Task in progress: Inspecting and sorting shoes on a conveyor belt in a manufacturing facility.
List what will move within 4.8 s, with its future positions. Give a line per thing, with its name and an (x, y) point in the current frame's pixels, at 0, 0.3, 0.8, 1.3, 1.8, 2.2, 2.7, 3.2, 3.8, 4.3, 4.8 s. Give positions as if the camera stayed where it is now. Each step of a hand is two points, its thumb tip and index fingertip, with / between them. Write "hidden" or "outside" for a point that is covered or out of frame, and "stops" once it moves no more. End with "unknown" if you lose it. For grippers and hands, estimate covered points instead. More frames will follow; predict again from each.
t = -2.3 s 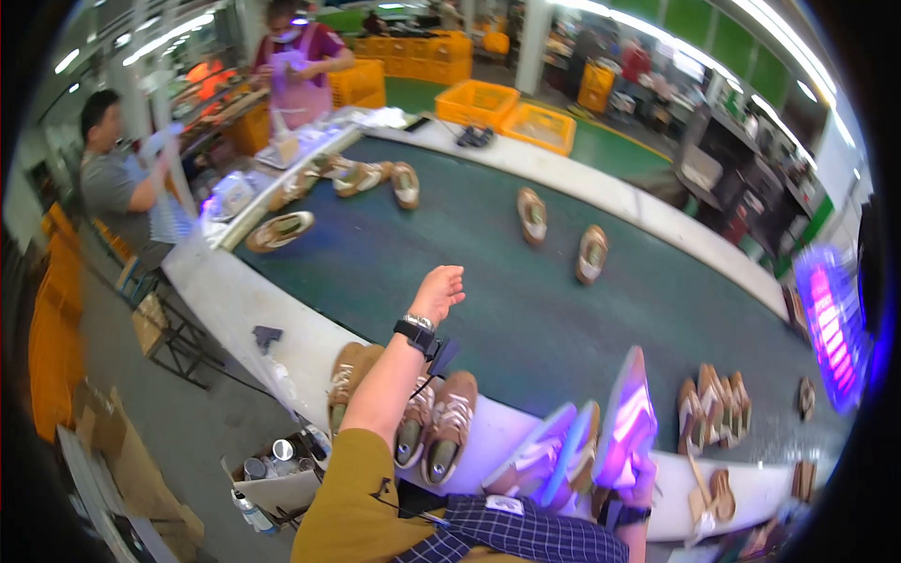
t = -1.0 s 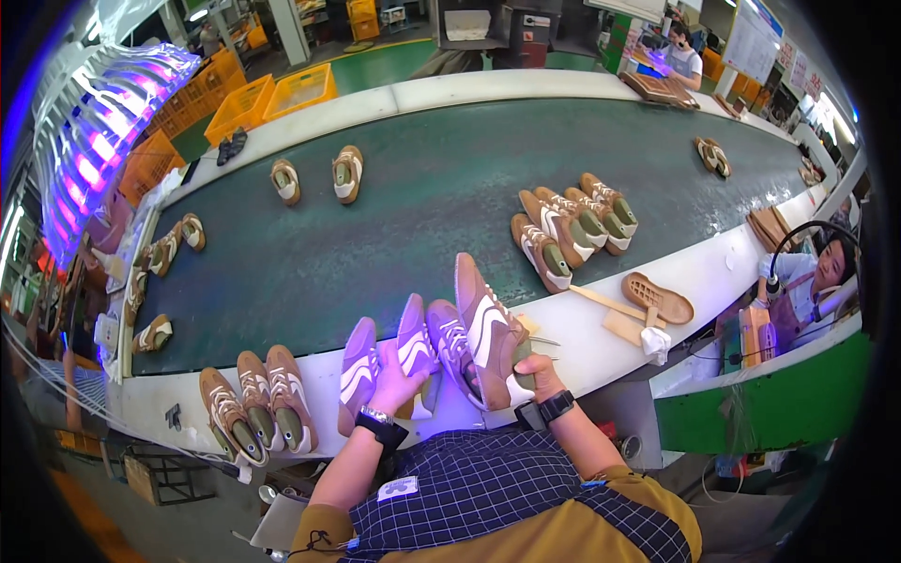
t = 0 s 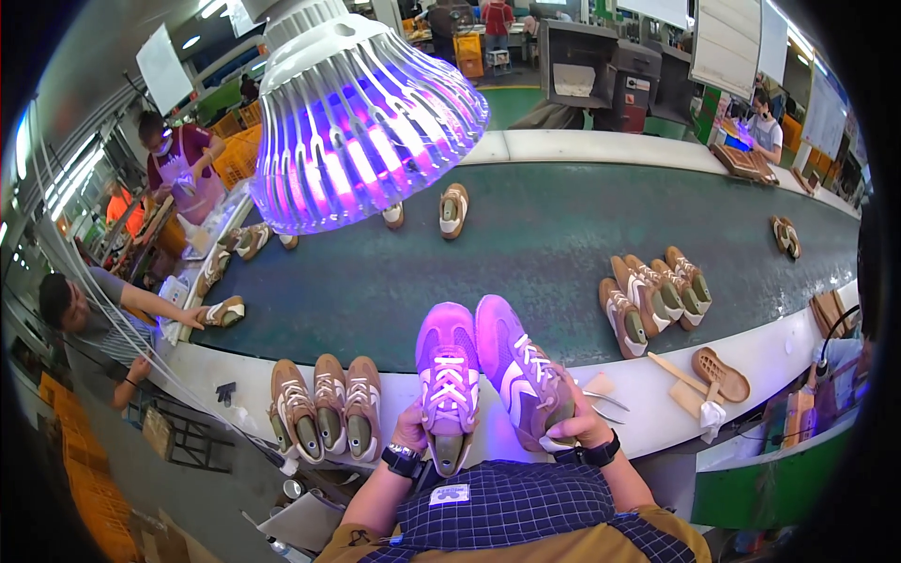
brown sneaker with white stripes: (524, 373) (512, 348) (537, 367) (549, 356) (546, 358) (544, 361) (553, 363) (538, 372) (518, 383) (482, 287) (451, 211)
brown sneaker with white stripes: (448, 384) (449, 351) (439, 369) (420, 363) (421, 362) (422, 365) (415, 365) (424, 381) (216, 312) stops
brown sneaker with white stripes: (622, 317) (622, 317) (622, 317) (622, 317) (622, 317) (622, 317) (622, 317) (622, 317) (622, 317) (622, 317) (594, 316)
left hand: (425, 409)/(457, 385) (434, 376)/(447, 350) (419, 368)/(444, 348) (406, 365)/(415, 350) (410, 362)/(417, 349) (410, 363)/(419, 351) (411, 364)/(415, 349) (400, 380)/(406, 366) (263, 298)/(278, 298) (380, 354)/(391, 355) (419, 413)/(407, 396)
right hand: (555, 429)/(543, 362) (553, 369)/(530, 336) (557, 371)/(535, 350) (561, 355)/(554, 341) (558, 359)/(553, 344) (557, 361)/(548, 348) (557, 364)/(551, 349) (547, 369)/(534, 357) (514, 369)/(487, 368) (455, 236)/(461, 244) (600, 343)/(615, 341)

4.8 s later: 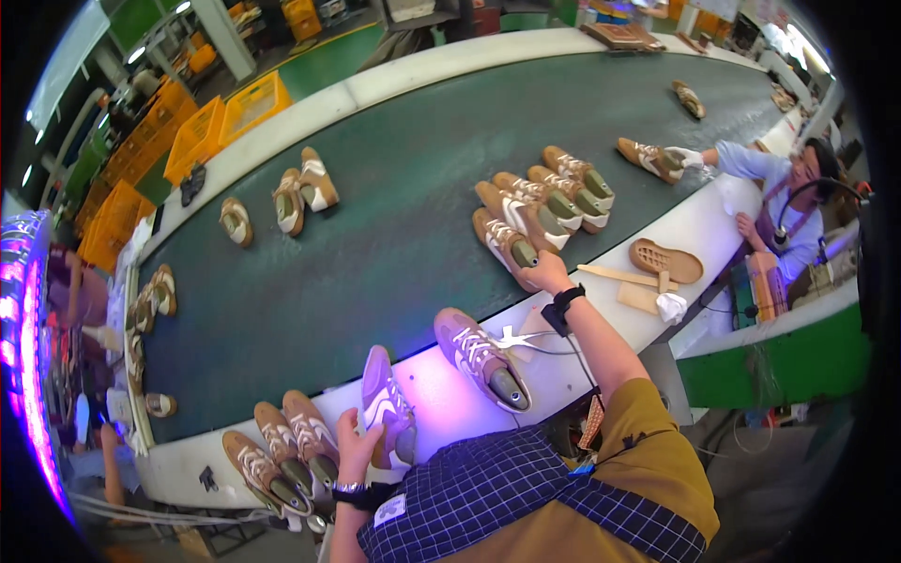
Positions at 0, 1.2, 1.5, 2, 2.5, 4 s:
brown sneaker with white stripes: (387, 408) (346, 406) (316, 398) (316, 409) (301, 403) (310, 411)
brown sneaker with white stripes: (507, 246) (415, 354) (383, 350) (420, 352) (443, 336) (444, 343)
left hand: (371, 423)/(352, 410) (337, 438)/(369, 391) (324, 417)/(335, 380) (311, 411)/(326, 382) (298, 405)/(300, 380) (310, 409)/(311, 388)
right hand: (524, 272)/(539, 262) (472, 417)/(430, 362) (437, 413)/(410, 333) (429, 385)/(402, 344) (440, 345)/(433, 321) (435, 359)/(419, 337)

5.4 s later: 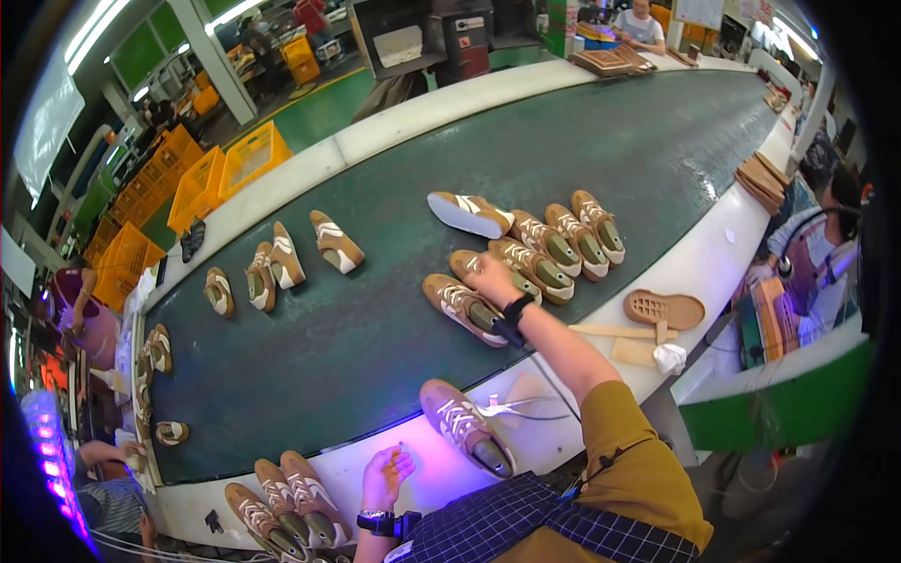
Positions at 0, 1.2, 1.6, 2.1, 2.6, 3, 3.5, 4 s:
brown sneaker with white stripes: (467, 426) (467, 426) (467, 426) (504, 414) (430, 410) (344, 474) (289, 483) (288, 471)
brown sneaker with white stripes: (470, 214) (382, 431) (499, 437) (561, 415) (496, 401) (382, 465) (374, 452) (398, 432)
left hand: (387, 452)/(397, 450) (349, 415)/(370, 392) (458, 399)/(445, 372) (491, 437)/(488, 401) (409, 427)/(431, 400) (331, 484)/(350, 450) (280, 480)/(287, 454) (284, 468)/(293, 448)
right hand: (467, 278)/(477, 265) (451, 463)/(447, 408) (550, 462)/(512, 423) (581, 436)/(563, 403) (540, 433)/(510, 387) (417, 475)/(393, 420) (394, 459)/(368, 430) (407, 433)/(403, 406)

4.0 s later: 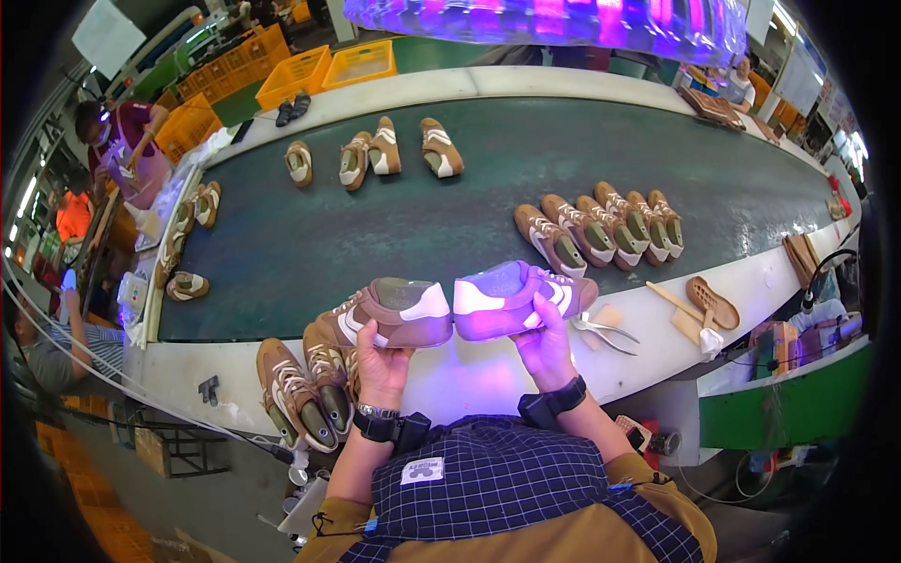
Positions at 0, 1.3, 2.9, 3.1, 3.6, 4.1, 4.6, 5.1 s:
brown sneaker with white stripes: (390, 315) (383, 321) (459, 377) stops
brown sneaker with white stripes: (521, 301) (527, 304) (505, 341) (487, 327) (521, 327) (547, 297) stops
brown sneaker with white stripes: hidden hidden (375, 376) (395, 336) (454, 326) (408, 310) (416, 312) (419, 312)
left hand: (371, 320)/(382, 305) (380, 323)/(385, 307) (379, 387)/(369, 380) (389, 378)/(380, 349) (433, 339)/(456, 322) (392, 314)/(396, 297) (399, 317)/(406, 302) (403, 319)/(409, 306)
right hand: (540, 296)/(529, 280) (537, 305)/(533, 287) (525, 325)/(501, 320) (515, 320)/(472, 321) (545, 321)/(507, 315) (567, 288)/(548, 272) (560, 290)/(542, 279) (559, 294)/(543, 282)

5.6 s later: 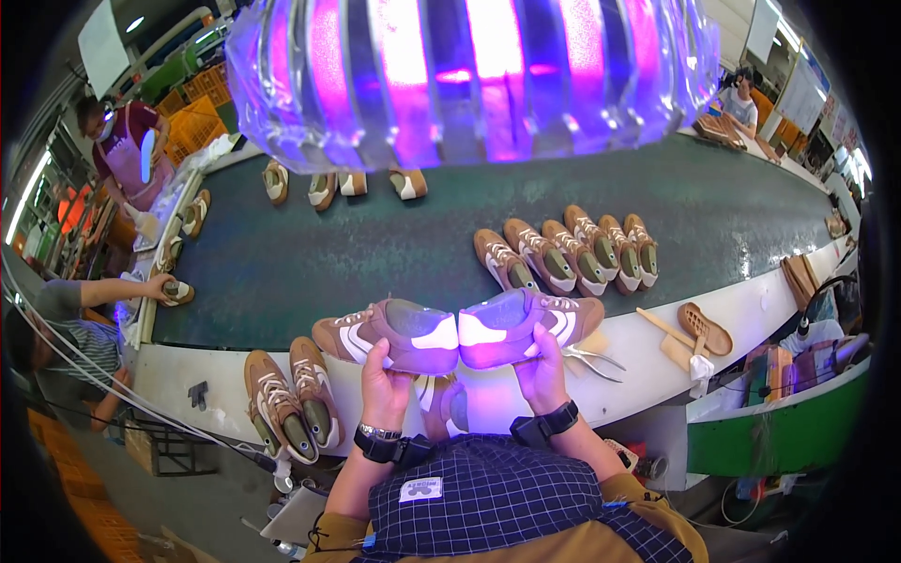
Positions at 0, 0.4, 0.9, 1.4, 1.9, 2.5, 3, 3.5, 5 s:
brown sneaker with white stripes: (442, 404) (442, 404) (442, 404) (442, 404) (436, 382) (430, 368) (475, 321) (449, 362) (398, 338)
brown sneaker with white stripes: (528, 328) (524, 332) (541, 384) (547, 378) (552, 382) (552, 382) (552, 382) hidden hidden
brown sneaker with white stripes: (390, 338) (387, 339) (372, 367) (349, 384) stops
brown sneaker with white stripes: (504, 262) (504, 262) (504, 262) (504, 262) (506, 265) (505, 273) (492, 344) (542, 329) (537, 326)
left hand: (383, 343)/(389, 327) (381, 346)/(387, 333) (355, 368)/(372, 354) (417, 347)/(412, 330) (422, 388)/(399, 373) (411, 383)/(419, 371) (452, 315)/(481, 311) (446, 364)/(414, 339) (373, 340)/(382, 318)
right hand: (540, 327)/(524, 311) (534, 331)/(523, 315) (556, 368)/(534, 367) (560, 369)/(539, 365) (511, 288)/(521, 276) (504, 272)/(496, 279) (488, 324)/(476, 336) (555, 364)/(528, 329) (538, 330)/(531, 308)

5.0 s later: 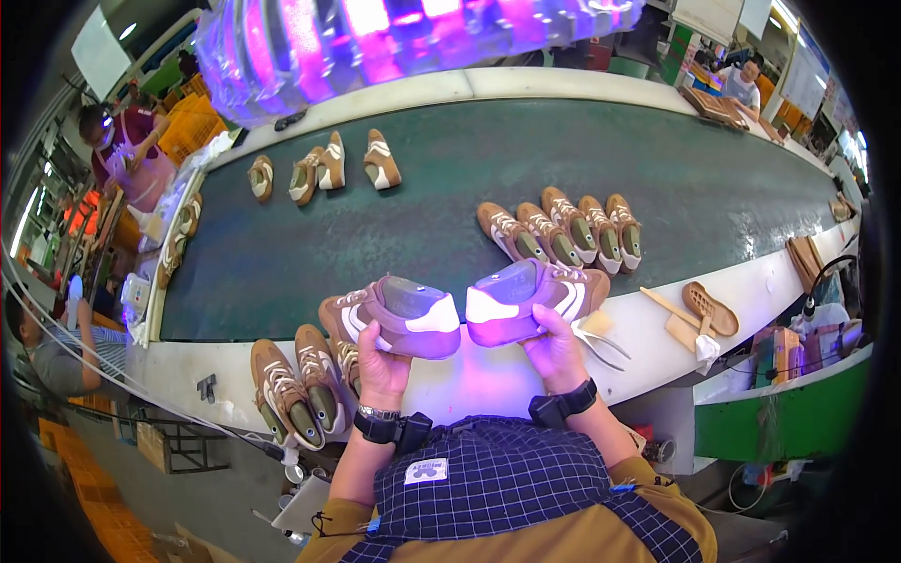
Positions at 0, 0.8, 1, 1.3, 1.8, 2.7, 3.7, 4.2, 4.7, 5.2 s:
brown sneaker with white stripes: (394, 318) (398, 314) (398, 314) (395, 316) (398, 318) (396, 319) (382, 333) (391, 346) (439, 365) (439, 365)
brown sneaker with white stripes: (349, 369) (349, 369) (349, 369) (349, 369) (349, 369) (349, 369) (349, 369) (349, 369) (359, 368) (371, 337)
brown sneaker with white stripes: (534, 303) (533, 305) (533, 306) (535, 307) (531, 308) (531, 309) (528, 312) (522, 318) (495, 356) (481, 332)
left hand: (373, 323)/(382, 301) (378, 319)/(386, 303) (379, 320)/(387, 302) (380, 322)/(387, 305) (378, 323)/(388, 306) (381, 325)/(388, 309) (377, 338)/(381, 321) (383, 349)/(385, 335) (361, 382)/(340, 377) (384, 379)/(360, 349)
right hand: (537, 308)/(531, 287) (533, 310)/(526, 296) (533, 311)/(526, 297) (532, 312)/(524, 301) (532, 312)/(524, 300) (529, 313)/(522, 302) (517, 323)/(517, 306) (524, 329)/(516, 319) (517, 363)/(502, 337) (510, 331)/(477, 333)

